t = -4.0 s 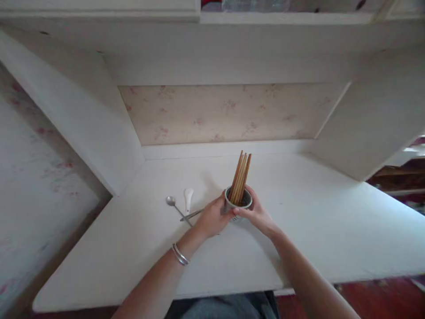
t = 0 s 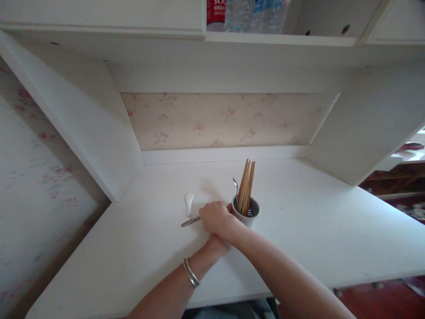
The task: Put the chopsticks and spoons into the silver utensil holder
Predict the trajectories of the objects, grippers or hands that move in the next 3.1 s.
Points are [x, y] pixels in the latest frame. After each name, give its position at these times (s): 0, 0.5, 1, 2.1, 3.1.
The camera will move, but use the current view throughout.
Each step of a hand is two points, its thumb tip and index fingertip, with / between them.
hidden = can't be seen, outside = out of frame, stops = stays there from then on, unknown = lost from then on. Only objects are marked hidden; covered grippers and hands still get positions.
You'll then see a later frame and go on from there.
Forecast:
silver utensil holder: hidden hidden hidden [243, 214] [231, 205]
large oval metal spoon: [195, 220] [190, 211] [245, 195] [254, 196] [254, 196]
right hand: [206, 217]/[205, 217] [199, 216]/[196, 208] [243, 191]/[236, 187] [239, 214]/[239, 199] [223, 213]/[228, 199]

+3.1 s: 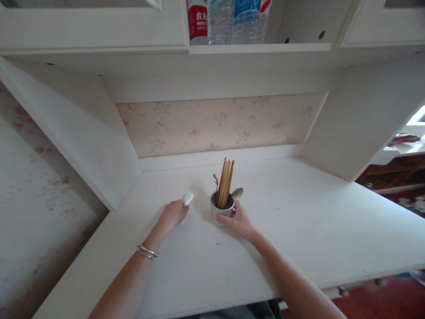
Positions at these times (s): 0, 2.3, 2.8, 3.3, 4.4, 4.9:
silver utensil holder: [222, 208] hidden hidden [288, 183] stops
bunch of wooden chopsticks: [225, 183] hidden hidden [306, 161] stops
slim round-bowled metal spoon: [216, 183] hidden hidden [294, 162] stops
large oval metal spoon: [234, 196] hidden hidden [307, 176] stops
white ceramic soup spoon: [187, 200] hidden hidden [295, 176] stops
left hand: [188, 206]/[184, 212] [212, 217]/[213, 213] [212, 223]/[215, 219] [212, 223]/[215, 220] [209, 222]/[213, 215] [209, 222]/[213, 215]

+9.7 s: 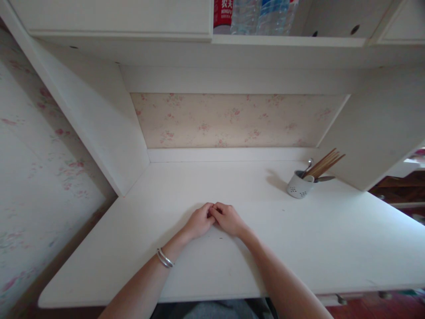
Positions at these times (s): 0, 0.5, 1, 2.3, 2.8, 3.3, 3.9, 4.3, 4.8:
silver utensil holder: [300, 184] [300, 184] [300, 184] [300, 184] [300, 184] [300, 184] [300, 184] [299, 185] [282, 187]
bunch of wooden chopsticks: [323, 164] [323, 164] [323, 164] [323, 164] [323, 164] [323, 164] [323, 164] [324, 165] [302, 166]
slim round-bowled metal spoon: [309, 164] [309, 164] [309, 164] [309, 164] [309, 164] [309, 164] [309, 164] [310, 165] [289, 165]
large oval metal spoon: [322, 179] [322, 179] [322, 179] [322, 179] [322, 179] [322, 179] [322, 179] [325, 178] [305, 180]
white ceramic soup spoon: [309, 178] [309, 178] [309, 178] [309, 178] [309, 178] [309, 178] [309, 178] [286, 182] [254, 189]
right hand: [212, 209]/[212, 216] [212, 209]/[212, 216] [212, 209]/[211, 216] [212, 209]/[211, 216] [212, 209]/[211, 216] [212, 209]/[211, 216] [250, 187]/[249, 191] [298, 183]/[306, 179] [286, 185]/[284, 186]

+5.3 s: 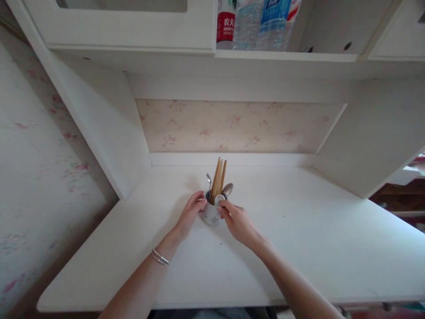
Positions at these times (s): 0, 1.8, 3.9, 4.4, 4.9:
bunch of wooden chopsticks: [218, 180] [212, 186] [168, 176] [166, 177] [156, 180]
large oval metal spoon: [226, 191] [227, 201] hidden hidden hidden
white ceramic soup spoon: [219, 200] [213, 207] hidden [172, 178] [172, 178]
left hand: [205, 200]/[204, 193] [217, 208]/[220, 205] [173, 175]/[175, 173] [161, 177]/[158, 177] [158, 178]/[153, 175]
right hand: [223, 209]/[220, 211] [205, 234]/[209, 208] [205, 231]/[208, 208] [206, 232]/[208, 208] [206, 228]/[210, 207]

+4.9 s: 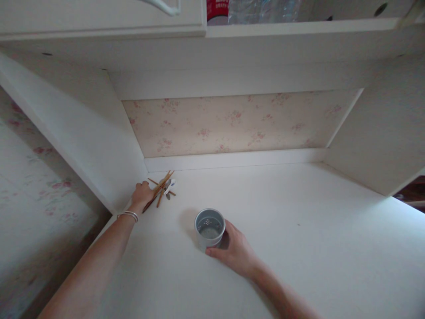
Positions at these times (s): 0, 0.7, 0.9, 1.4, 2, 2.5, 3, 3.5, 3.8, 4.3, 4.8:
silver utensil holder: [210, 229] [185, 171] [182, 169] [179, 169] [181, 173] stops
left hand: [154, 188]/[148, 185] [166, 209]/[168, 205] [171, 211]/[173, 210] [178, 220]/[184, 218] [216, 229]/[220, 228] [219, 237]/[224, 229] stops
right hand: [210, 252]/[213, 223] [183, 180]/[192, 172] [179, 177]/[189, 170] [182, 185]/[189, 176] [234, 218]/[231, 213] [236, 222]/[231, 218] stops

